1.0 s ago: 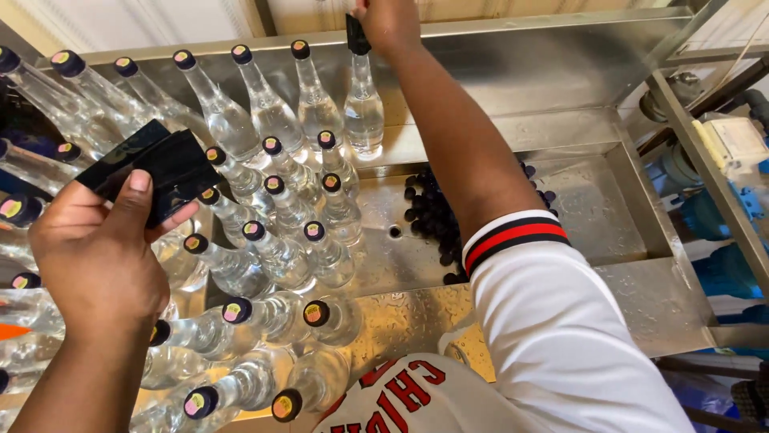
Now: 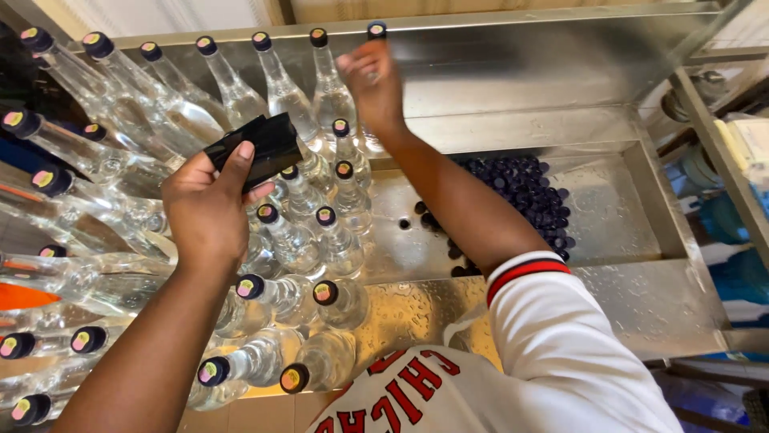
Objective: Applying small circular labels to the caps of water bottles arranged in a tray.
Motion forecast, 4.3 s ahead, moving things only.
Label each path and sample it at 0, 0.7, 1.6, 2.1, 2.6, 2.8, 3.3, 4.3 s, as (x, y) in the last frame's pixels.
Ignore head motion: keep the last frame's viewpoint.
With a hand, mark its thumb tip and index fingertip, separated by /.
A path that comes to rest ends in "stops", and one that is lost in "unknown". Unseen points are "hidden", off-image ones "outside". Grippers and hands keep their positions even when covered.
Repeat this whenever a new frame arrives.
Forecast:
stack of black shrink sleeves: (256, 150) (284, 160) (184, 165) (174, 167) (174, 161) (181, 161) (197, 158) (215, 161)
black shrink sleeve: hidden (316, 152) hidden hidden (310, 29) (312, 30) (317, 52) (317, 52)
left hand: (245, 148)/(250, 142) (287, 167)/(299, 158) (174, 165)/(181, 155) (164, 168)/(167, 153) (163, 163)/(170, 155) (167, 161)/(172, 150) (189, 156)/(192, 154) (221, 172)/(222, 157)
right hand: (348, 64)/(367, 60) (337, 149)/(345, 138) unknown

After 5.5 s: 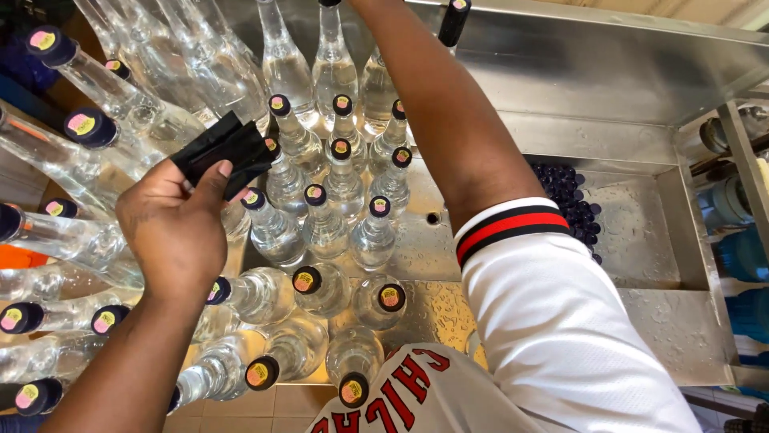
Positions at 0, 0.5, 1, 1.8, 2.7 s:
stack of black shrink sleeves: (225, 154) (226, 157) (241, 180) (100, 240) (37, 174)
black shrink sleeve: hidden hidden hidden (142, 236) (102, 206)
left hand: (223, 162)/(212, 200) (224, 163)/(221, 148) (252, 187)/(247, 173) (103, 259)/(116, 239) (33, 193)/(20, 160)

